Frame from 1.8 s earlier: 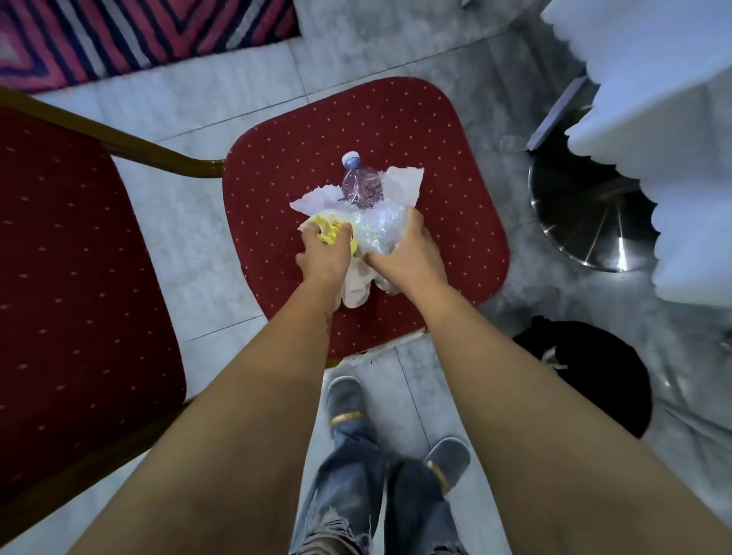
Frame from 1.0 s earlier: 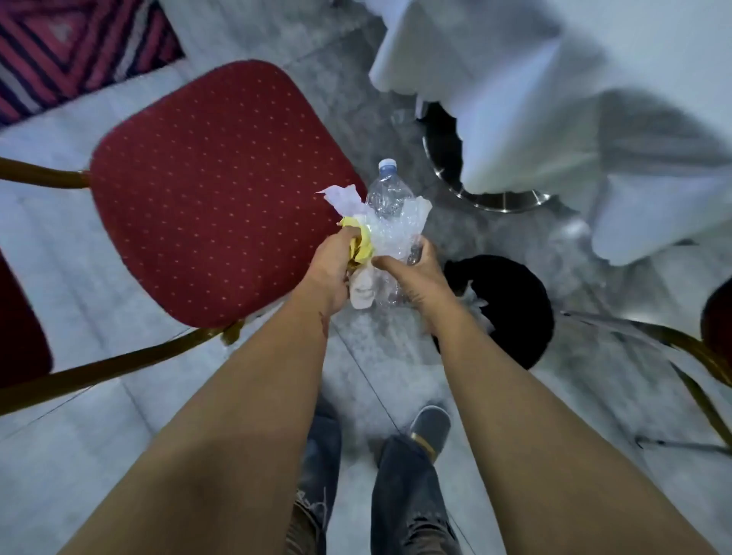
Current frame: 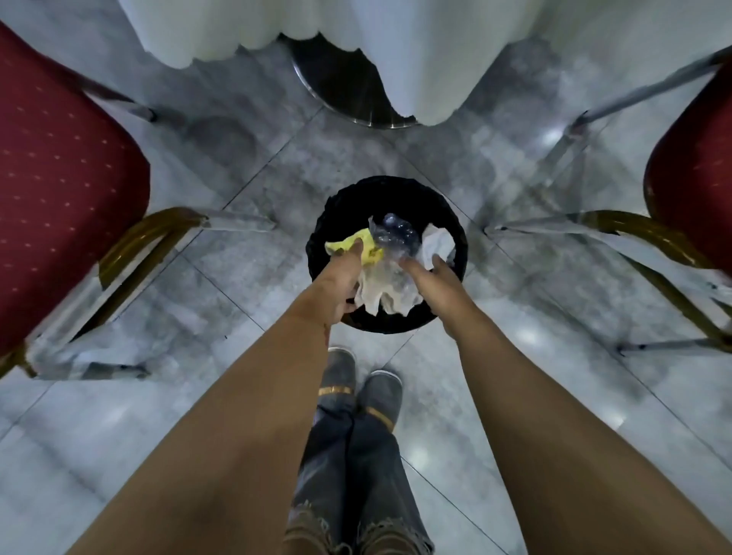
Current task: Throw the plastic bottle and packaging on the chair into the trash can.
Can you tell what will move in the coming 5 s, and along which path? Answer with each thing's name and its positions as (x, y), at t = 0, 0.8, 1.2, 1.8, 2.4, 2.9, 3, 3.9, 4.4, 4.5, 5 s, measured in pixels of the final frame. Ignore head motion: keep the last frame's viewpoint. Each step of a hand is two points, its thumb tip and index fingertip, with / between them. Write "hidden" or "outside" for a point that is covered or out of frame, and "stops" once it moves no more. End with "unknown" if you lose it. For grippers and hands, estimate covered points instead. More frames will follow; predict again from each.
green-labeled bottle with white and yellow packaging: outside outside outside outside outside (667, 178) (590, 206) (398, 259) (386, 265) stops
left hand: (361, 237)/(357, 255) (581, 213)/(536, 164) outside outside outside outside/(680, 190) outside/(600, 212) (392, 234)/(372, 252) (377, 258)/(343, 238) (367, 272)/(327, 240) unknown
right hand: (400, 257)/(433, 252) (652, 263)/(716, 236) outside outside outside (721, 218)/outside (641, 245)/(726, 185) (400, 272)/(439, 219) (412, 277)/(444, 229) (410, 286)/(444, 229) outside/(227, 507)

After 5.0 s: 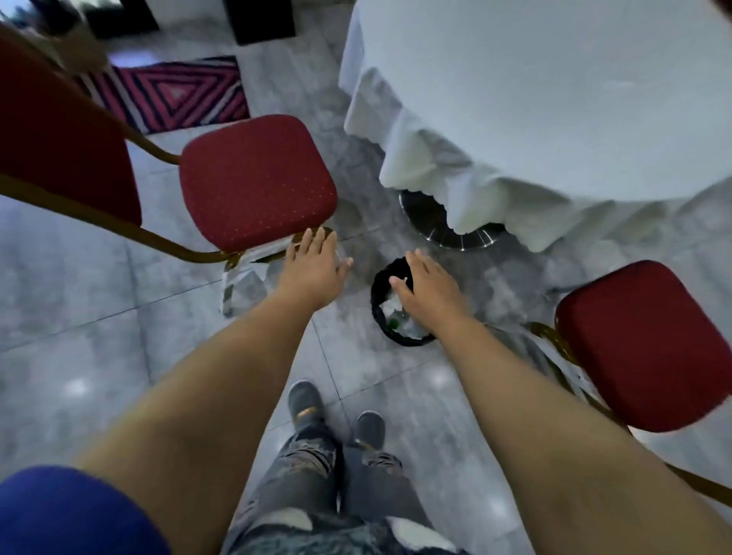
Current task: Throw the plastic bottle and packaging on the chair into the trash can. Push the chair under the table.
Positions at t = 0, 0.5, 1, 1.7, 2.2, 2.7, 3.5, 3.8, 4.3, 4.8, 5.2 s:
red padded chair with gold frame: (229, 183) (229, 183) (229, 183) (229, 183) outside outside (164, 28) (188, 13) (197, 4) (349, 176) (349, 176)
left hand: (346, 255)/(329, 228) (110, 226)/(92, 189) outside outside outside outside outside outside outside outside (358, 157)/(387, 141)
right hand: (394, 276)/(410, 250) (207, 265)/(231, 223) outside outside outside outside (158, 33)/outside (188, 23)/outside (188, 14)/outside (252, 60)/(293, 42) (378, 248)/(425, 260)

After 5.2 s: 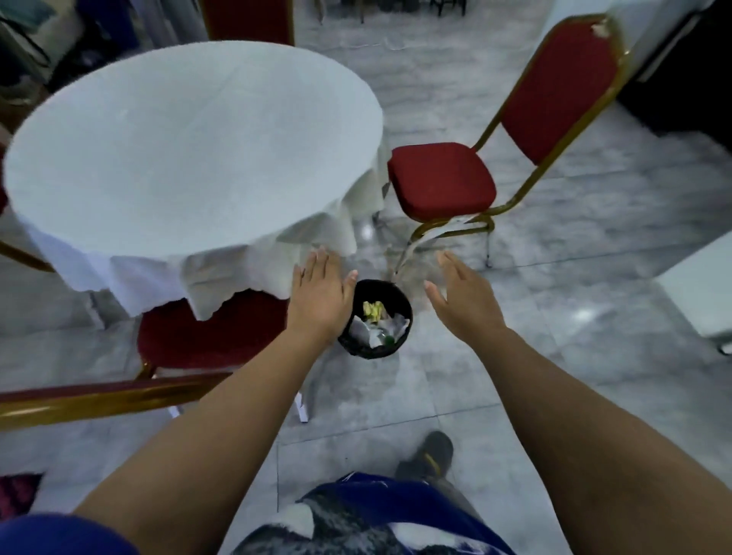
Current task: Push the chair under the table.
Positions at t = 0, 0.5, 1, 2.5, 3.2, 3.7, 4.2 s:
red padded chair with gold frame: (471, 177) (471, 177) (471, 177) (469, 167) (429, 167) (399, 167) (392, 164)
left hand: (350, 271)/(331, 250) (519, 205)/(494, 192) (587, 102)/(565, 95) (626, 47)/(603, 37) (572, 50)/(552, 39) (524, 52)/(503, 43) (519, 48)/(491, 42)
right hand: (428, 281)/(441, 252) (586, 215)/(600, 199) (641, 103)/(652, 93) (599, 15)/(588, 6) (546, 19)/(534, 11) (501, 22)/(488, 12) (484, 29)/(467, 20)

